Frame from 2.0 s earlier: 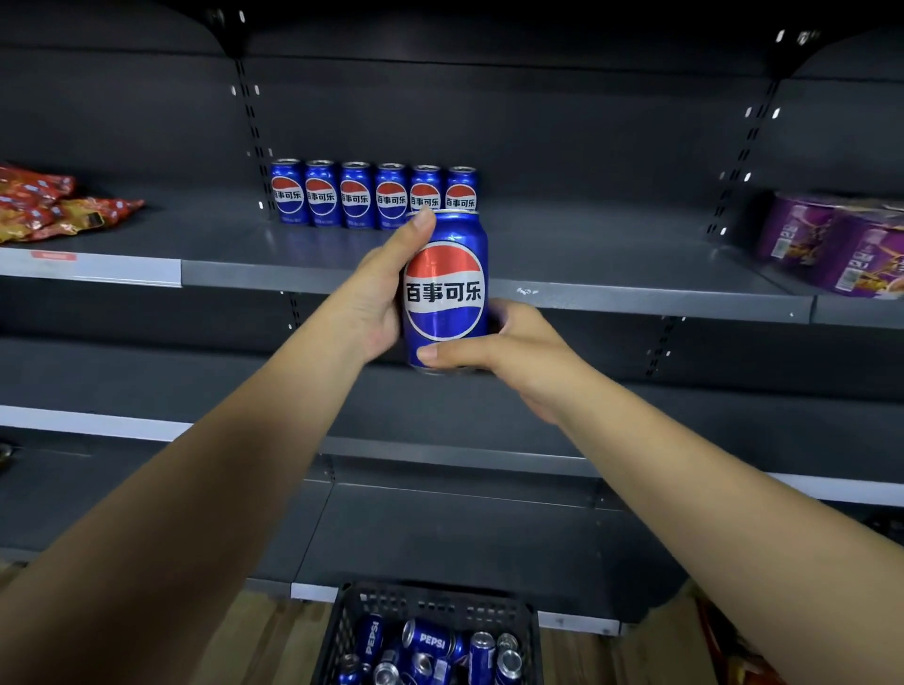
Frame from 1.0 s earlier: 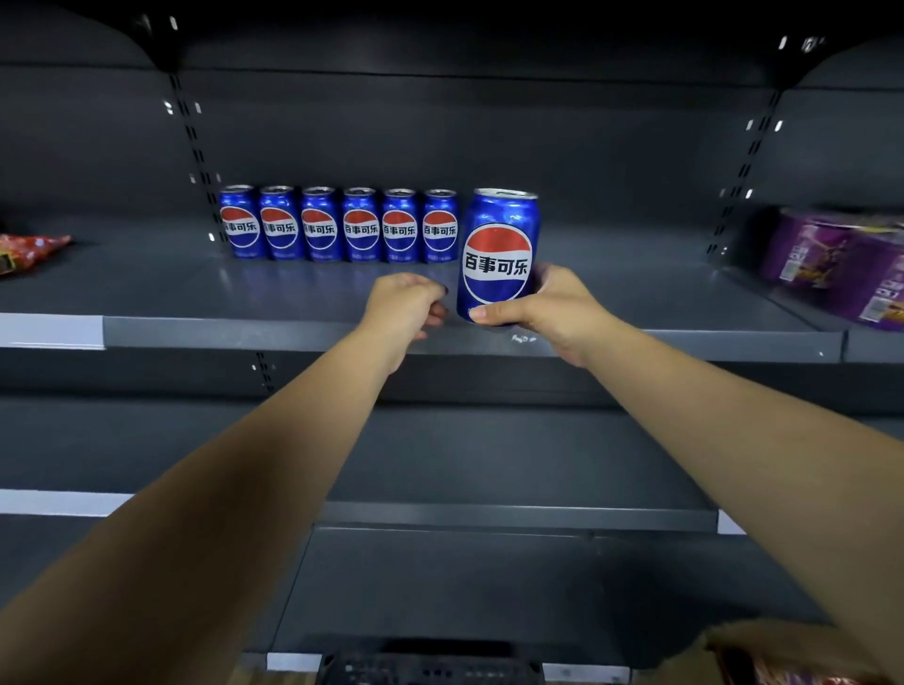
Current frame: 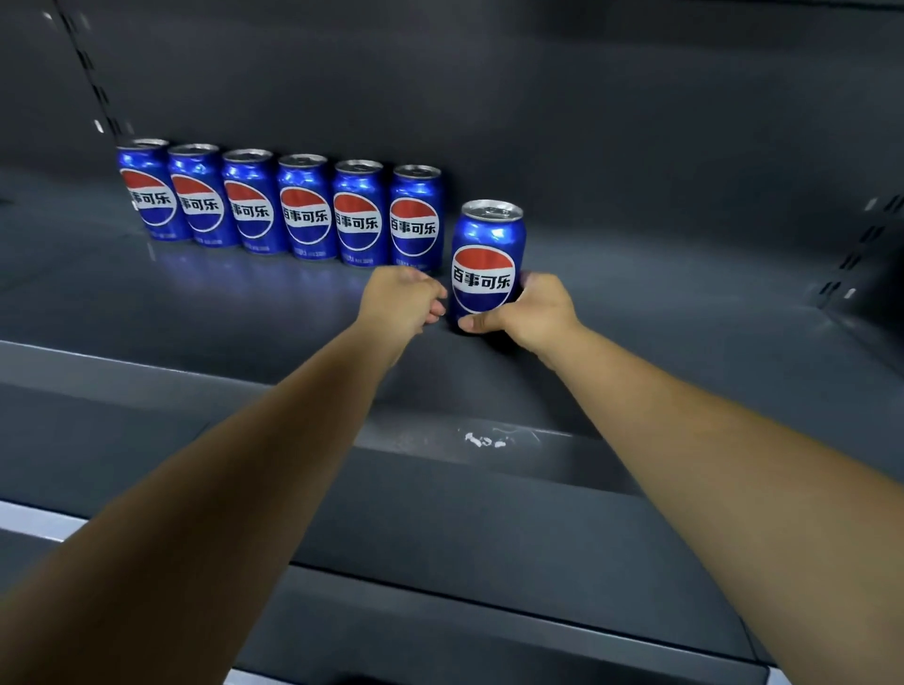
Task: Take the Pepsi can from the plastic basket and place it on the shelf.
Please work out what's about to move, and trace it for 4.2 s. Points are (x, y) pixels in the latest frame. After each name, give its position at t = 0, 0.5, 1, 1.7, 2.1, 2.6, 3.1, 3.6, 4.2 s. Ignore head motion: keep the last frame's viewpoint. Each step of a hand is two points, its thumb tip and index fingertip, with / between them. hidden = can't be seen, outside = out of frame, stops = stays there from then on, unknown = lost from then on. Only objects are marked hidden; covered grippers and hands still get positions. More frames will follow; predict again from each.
blue Pepsi can: (486, 266) (475, 236) (473, 226) (470, 227) (470, 227) (470, 227) (470, 227) hidden hidden
left hand: (438, 287)/(445, 293) (420, 274)/(428, 281) (421, 267)/(431, 275) (410, 282)/(423, 291) (334, 321)/(360, 324) (212, 440)/(246, 414) (222, 568)/(253, 536) (254, 674)/(273, 649) outside
right hand: (456, 328)/(477, 293) (448, 286)/(476, 265) (455, 269)/(489, 262) (460, 308)/(500, 275) (457, 342)/(488, 302) (376, 491)/(420, 444) (388, 627)/(433, 557) outside/(439, 667) outside

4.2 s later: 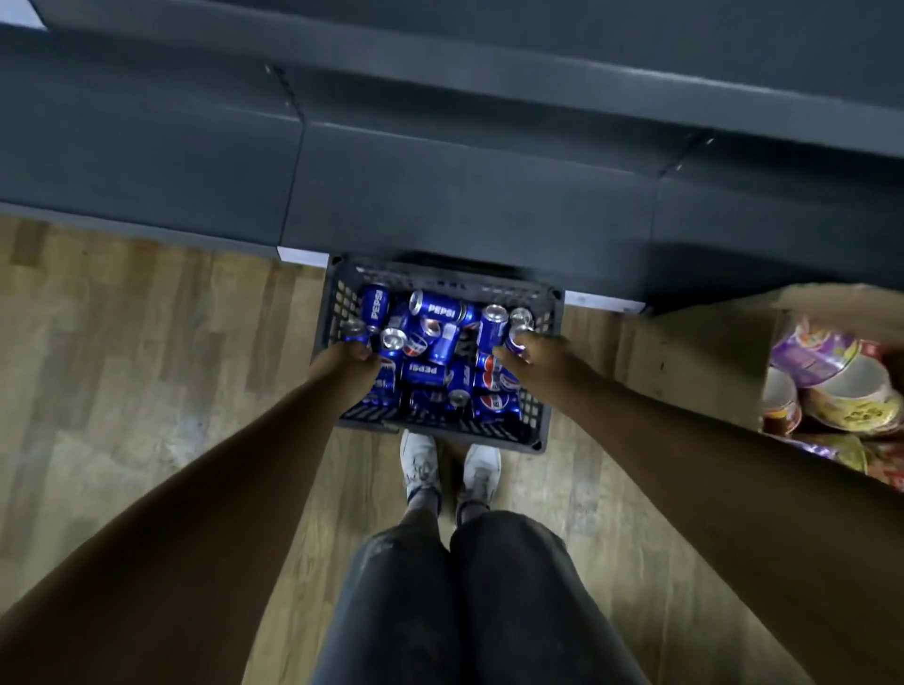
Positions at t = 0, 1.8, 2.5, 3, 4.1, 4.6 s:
blue Pepsi can: hidden (482, 385) (483, 391) (480, 370) (608, 190) hidden
left hand: (373, 352)/(366, 363) (413, 388)/(413, 395) (394, 401)/(398, 410) (411, 415)/(411, 424) (612, 312)/(560, 226) unknown
right hand: (491, 347)/(512, 356) (485, 410)/(485, 388) (481, 412)/(493, 382) (465, 401)/(495, 359) (507, 229)/(548, 163) unknown

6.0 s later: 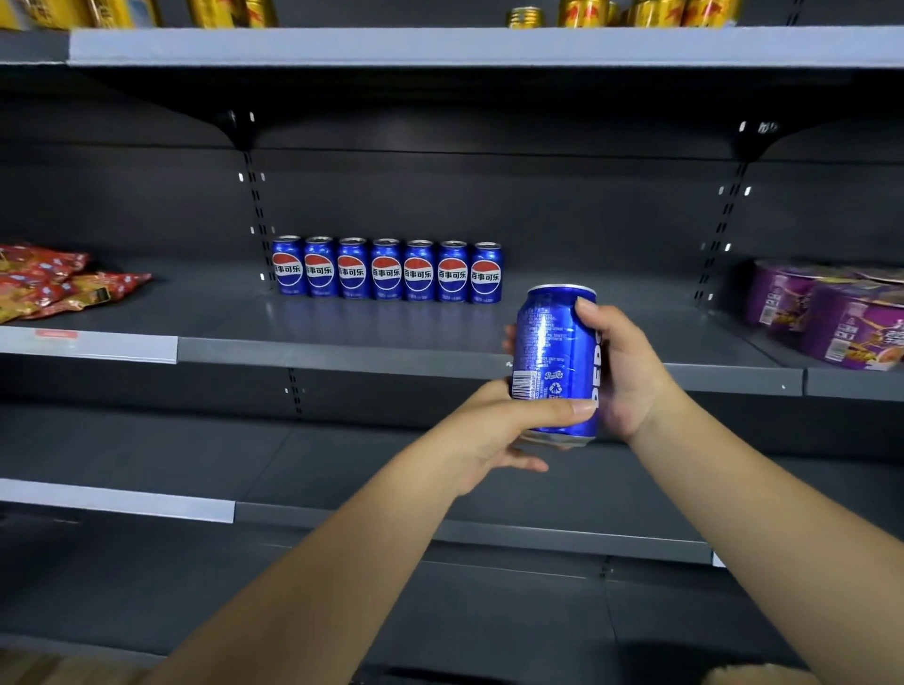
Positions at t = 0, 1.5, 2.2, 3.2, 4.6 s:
blue Pepsi can: (557, 364) (507, 358) (459, 373) (548, 296) (521, 273)
left hand: (587, 418)/(584, 396) (557, 436)/(514, 377) (486, 448)/(471, 396) (520, 308)/(529, 309) (508, 300)/(501, 294)
right hand: (579, 316)/(518, 323) (495, 315)/(482, 324) (445, 415)/(458, 378) (528, 322)/(542, 301) (511, 299)/(541, 269)

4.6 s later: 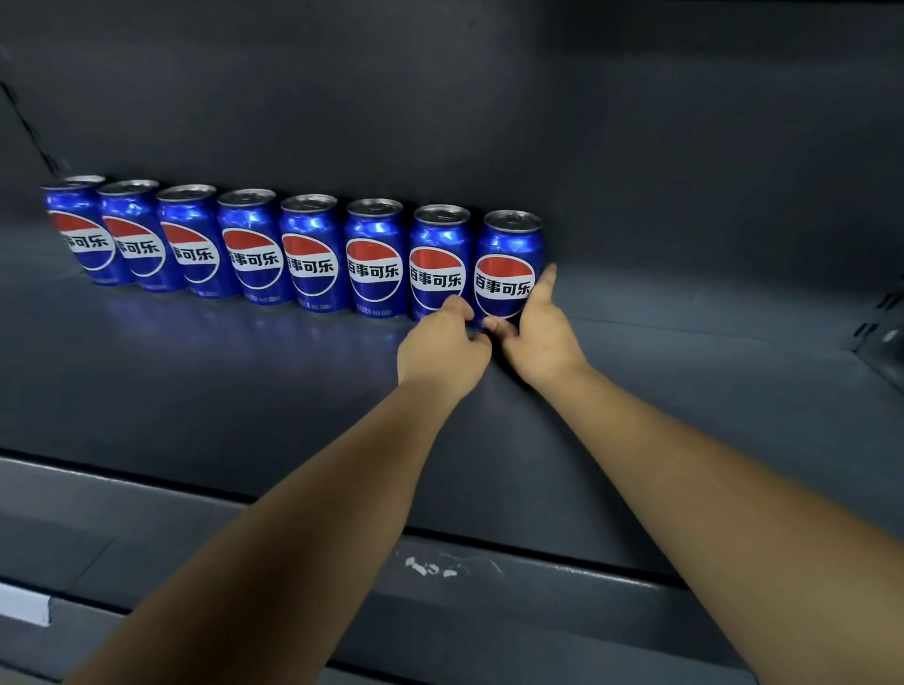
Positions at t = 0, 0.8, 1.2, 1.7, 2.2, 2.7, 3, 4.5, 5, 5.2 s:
left hand: (476, 324)/(466, 308) (435, 410)/(430, 351) (302, 552)/(324, 442) outside/(271, 655) outside outside outside outside outside outside
right hand: (487, 318)/(552, 260) (509, 453)/(510, 408) (379, 630)/(415, 552) outside outside outside outside outside outside outside

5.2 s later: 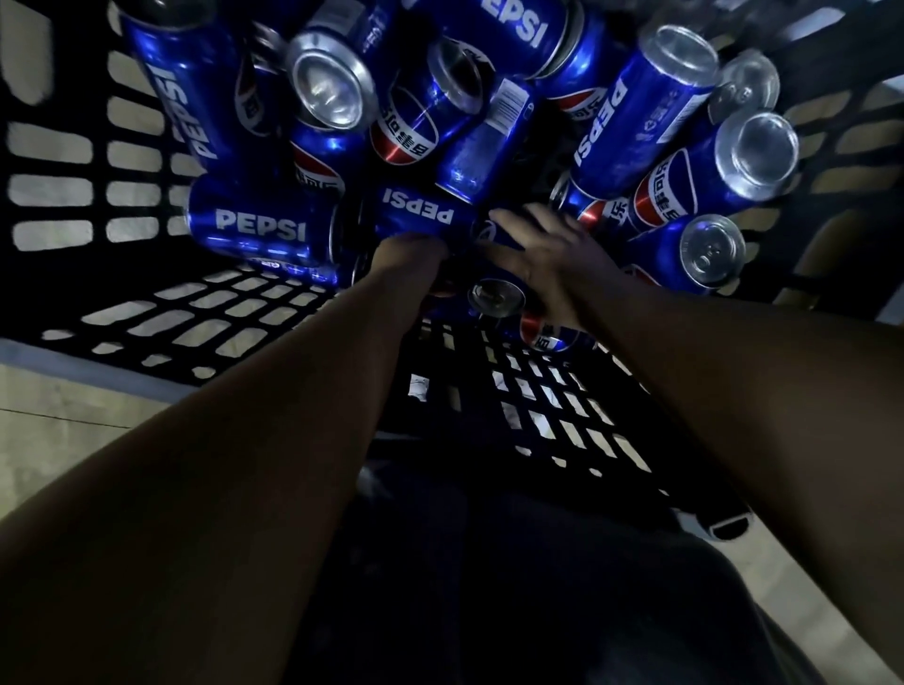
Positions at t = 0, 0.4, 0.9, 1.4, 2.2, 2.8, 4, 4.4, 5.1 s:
blue Pepsi can: (500, 268) (506, 265) (750, 233) hidden hidden hidden hidden hidden hidden
left hand: (452, 254)/(456, 254) (446, 240)/(449, 244) (399, 218)/(454, 232) unknown
right hand: (539, 290)/(464, 228) (518, 304)/(492, 209) (739, 386)/(713, 45) unknown

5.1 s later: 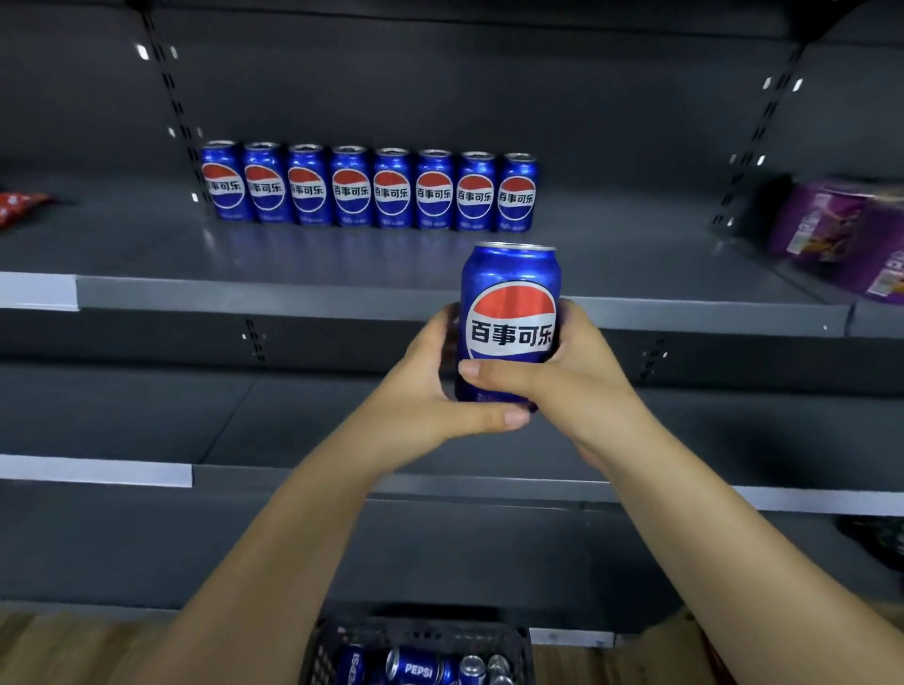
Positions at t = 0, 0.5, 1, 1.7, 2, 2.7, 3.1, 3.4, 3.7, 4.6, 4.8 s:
blue Pepsi can: (508, 323) (591, 224) (567, 212) (554, 197) (553, 195) (558, 196) (558, 196) (558, 196) (558, 196) hidden hidden
left hand: (531, 420)/(496, 302) (525, 248)/(543, 251) (532, 233)/(543, 235) (519, 227)/(520, 238) (513, 227)/(508, 238) (513, 239)/(529, 240) (502, 262)/(517, 266) (479, 351)/(495, 359) (469, 431)/(479, 435) (447, 645)/(456, 662) outside
right hand: (459, 375)/(500, 316) (553, 254)/(582, 220) (539, 243)/(567, 214) (535, 223)/(575, 211) (534, 223)/(574, 213) (568, 221)/(570, 238) (566, 255)/(569, 269) (541, 337)/(549, 342) (514, 438)/(529, 454) (509, 631)/(516, 645) (509, 666)/(518, 683)

